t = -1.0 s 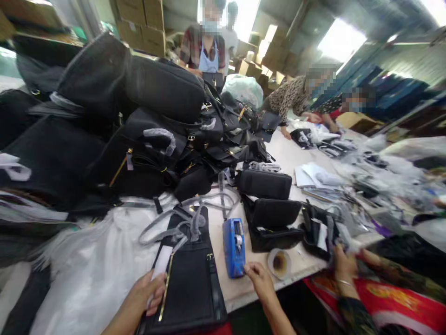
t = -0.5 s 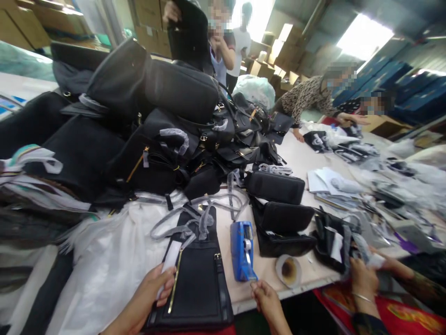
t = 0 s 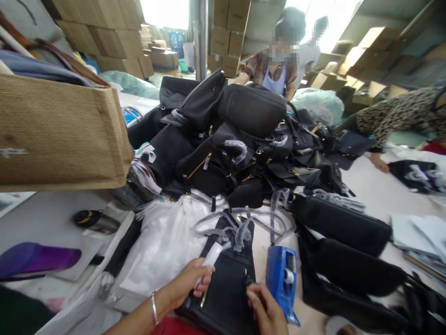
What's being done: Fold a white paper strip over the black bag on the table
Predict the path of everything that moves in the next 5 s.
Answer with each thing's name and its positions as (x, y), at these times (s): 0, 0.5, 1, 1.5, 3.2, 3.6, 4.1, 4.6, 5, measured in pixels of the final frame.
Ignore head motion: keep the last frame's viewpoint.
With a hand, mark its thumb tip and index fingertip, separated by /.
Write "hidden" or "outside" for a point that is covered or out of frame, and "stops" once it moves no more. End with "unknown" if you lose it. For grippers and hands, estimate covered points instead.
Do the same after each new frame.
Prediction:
white paper strip: (211, 258) (216, 260) (214, 261) (211, 255) (202, 265) stops
white paper strip: hidden hidden hidden hidden hidden hidden hidden (225, 267) (252, 275)
black bag strap with buckle: (248, 287) (248, 287) (248, 287) (248, 287) hidden hidden (257, 282) (267, 287) (274, 312)
left hand: (214, 271)/(214, 270) (211, 279)/(215, 272) (213, 276)/(215, 272) (208, 251)/(211, 268) outside unknown
right hand: (247, 289)/(245, 294) (219, 271)/(215, 276) (221, 271)/(217, 254) (212, 260)/(216, 257) unknown

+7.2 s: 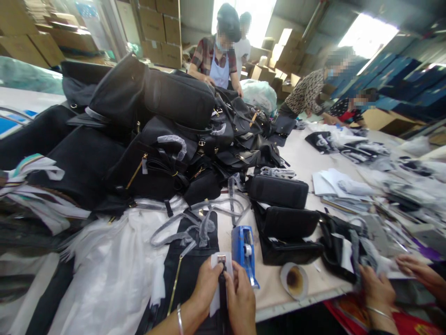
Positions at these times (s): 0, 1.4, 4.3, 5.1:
white paper strip: (220, 274) (223, 266) (232, 269) (234, 273)
right hand: (228, 274)/(228, 264) (301, 255)/(294, 256) (232, 289)/(234, 288) (238, 284)/(236, 278)

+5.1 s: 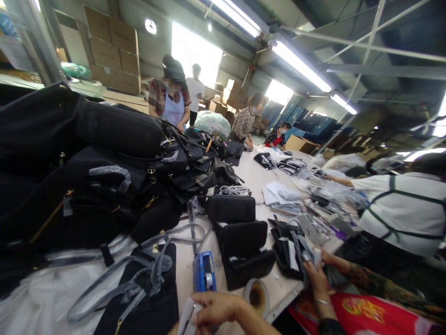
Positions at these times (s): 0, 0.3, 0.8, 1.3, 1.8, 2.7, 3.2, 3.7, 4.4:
white paper strip: (187, 317) (188, 328) (191, 326) (188, 328) (183, 333) (176, 330) (175, 330) outside outside
right hand: (190, 330)/(190, 324) (193, 322)/(186, 318) (195, 319)/(191, 314) (196, 311)/(192, 314) (191, 314)/(187, 304) (182, 305)/(182, 313) (184, 305)/(183, 317) (216, 300)/(216, 310) (217, 318)/(217, 334)

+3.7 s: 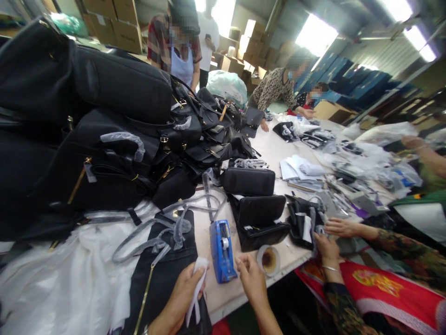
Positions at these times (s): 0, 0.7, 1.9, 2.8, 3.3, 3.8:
left hand: (207, 266)/(208, 269) (206, 266)/(208, 269) (206, 275)/(205, 273) (200, 260)/(205, 269) unknown
right hand: (234, 261)/(234, 268) (235, 274)/(234, 284) (209, 272)/(203, 278) (207, 274)/(200, 265) unknown

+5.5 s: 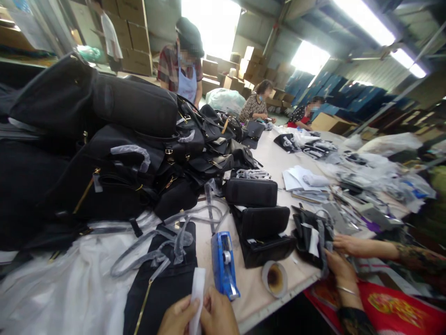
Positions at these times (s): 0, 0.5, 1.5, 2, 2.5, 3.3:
left hand: (202, 295)/(208, 298) (205, 294)/(204, 305) stops
right hand: (223, 279)/(222, 278) (203, 297)/(206, 311) (235, 283)/(234, 287) (238, 300)/(241, 311) (228, 316)/(233, 329) (202, 300)/(200, 282)

